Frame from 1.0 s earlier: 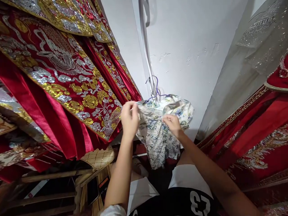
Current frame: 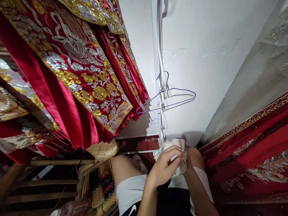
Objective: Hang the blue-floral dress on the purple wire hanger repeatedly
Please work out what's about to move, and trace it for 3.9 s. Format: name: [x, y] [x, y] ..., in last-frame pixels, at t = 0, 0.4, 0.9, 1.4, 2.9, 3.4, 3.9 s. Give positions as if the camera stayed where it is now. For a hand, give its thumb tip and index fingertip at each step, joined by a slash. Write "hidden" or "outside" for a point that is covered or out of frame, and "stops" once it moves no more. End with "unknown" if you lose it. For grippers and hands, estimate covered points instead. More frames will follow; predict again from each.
blue-floral dress: [173, 154] [176, 148] [175, 168] [164, 143] [166, 136] [165, 133] [164, 131]
left hand: [182, 157]/[184, 163] [183, 164]/[189, 168] [161, 147]/[160, 157] [144, 152]/[143, 154] unknown
right hand: [171, 148]/[170, 154] [180, 141]/[174, 142] [170, 155]/[172, 156] [172, 107]/[168, 106] [195, 106]/[193, 103] unknown

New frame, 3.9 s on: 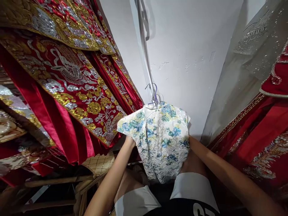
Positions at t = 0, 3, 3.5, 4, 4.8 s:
blue-floral dress: [158, 137] [150, 140] [157, 134] [156, 135] [152, 134]
left hand: [128, 122]/[135, 121] [136, 152]/[134, 150] [163, 163]/[162, 162] [170, 164]/[170, 169] [111, 121]/[111, 122]
right hand: [181, 124]/[172, 120] [161, 155]/[165, 167] [157, 160]/[158, 167] [159, 114]/[157, 120] [164, 147]/[166, 155]

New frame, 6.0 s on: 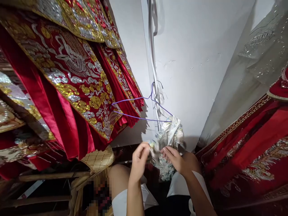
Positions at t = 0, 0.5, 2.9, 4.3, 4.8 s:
blue-floral dress: [167, 144] [165, 172] [160, 139] [158, 136] [155, 135]
left hand: [149, 148]/[151, 151] [167, 155]/[168, 150] [125, 119]/[131, 119] [132, 132]/[142, 130] [153, 153]/[150, 145]

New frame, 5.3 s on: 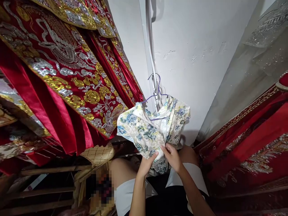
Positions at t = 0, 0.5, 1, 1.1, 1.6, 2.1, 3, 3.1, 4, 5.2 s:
blue-floral dress: [153, 132] [155, 128] [164, 128] [164, 126] [163, 130] [157, 124] [164, 147] [167, 149] [169, 155] [160, 138]
left hand: [157, 151]/[154, 143] [154, 150]/[147, 147] unknown
right hand: [160, 146]/[166, 152] [164, 145]/[164, 152] [160, 115]/[159, 122] [160, 105]/[158, 112] [160, 108]/[159, 115] [166, 139]/[166, 146] [166, 138]/[163, 141] [165, 137]/[165, 142] [169, 143]/[174, 145] [179, 116]/[175, 116]

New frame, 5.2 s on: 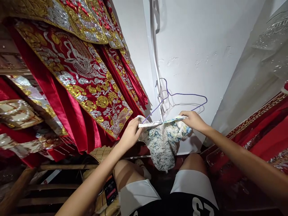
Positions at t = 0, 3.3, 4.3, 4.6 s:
blue-floral dress: [164, 141] [157, 131] stops
left hand: [142, 127]/[142, 127] [162, 154]/[160, 149] [158, 152]/[156, 149] [146, 153]/[141, 149]
right hand: [183, 120]/[179, 120] [166, 150]/[172, 151] [167, 154]/[169, 158] [171, 155]/[178, 162]

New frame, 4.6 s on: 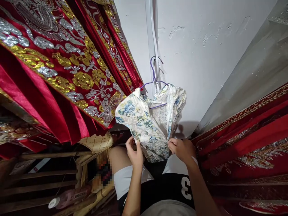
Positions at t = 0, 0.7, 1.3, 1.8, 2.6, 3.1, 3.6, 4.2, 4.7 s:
blue-floral dress: [151, 121] [150, 119] [154, 120] [159, 124] [169, 148] [155, 135] [155, 132] [158, 130] [158, 132]
left hand: [140, 141]/[135, 138] [161, 146]/[163, 147] [148, 94]/[149, 94] [133, 128]/[134, 128] [162, 137]/[164, 135] [134, 133]/[132, 137] [131, 115]/[131, 118] [129, 121]/[130, 122] [131, 125]/[128, 132]
right hand: [165, 143]/[172, 150] [160, 90]/[162, 97] [156, 103]/[158, 108] [162, 140]/[165, 146] [166, 138]/[164, 136] [167, 108]/[163, 107] [175, 110]/[173, 112] [171, 107]/[171, 110] [168, 105]/[174, 109]

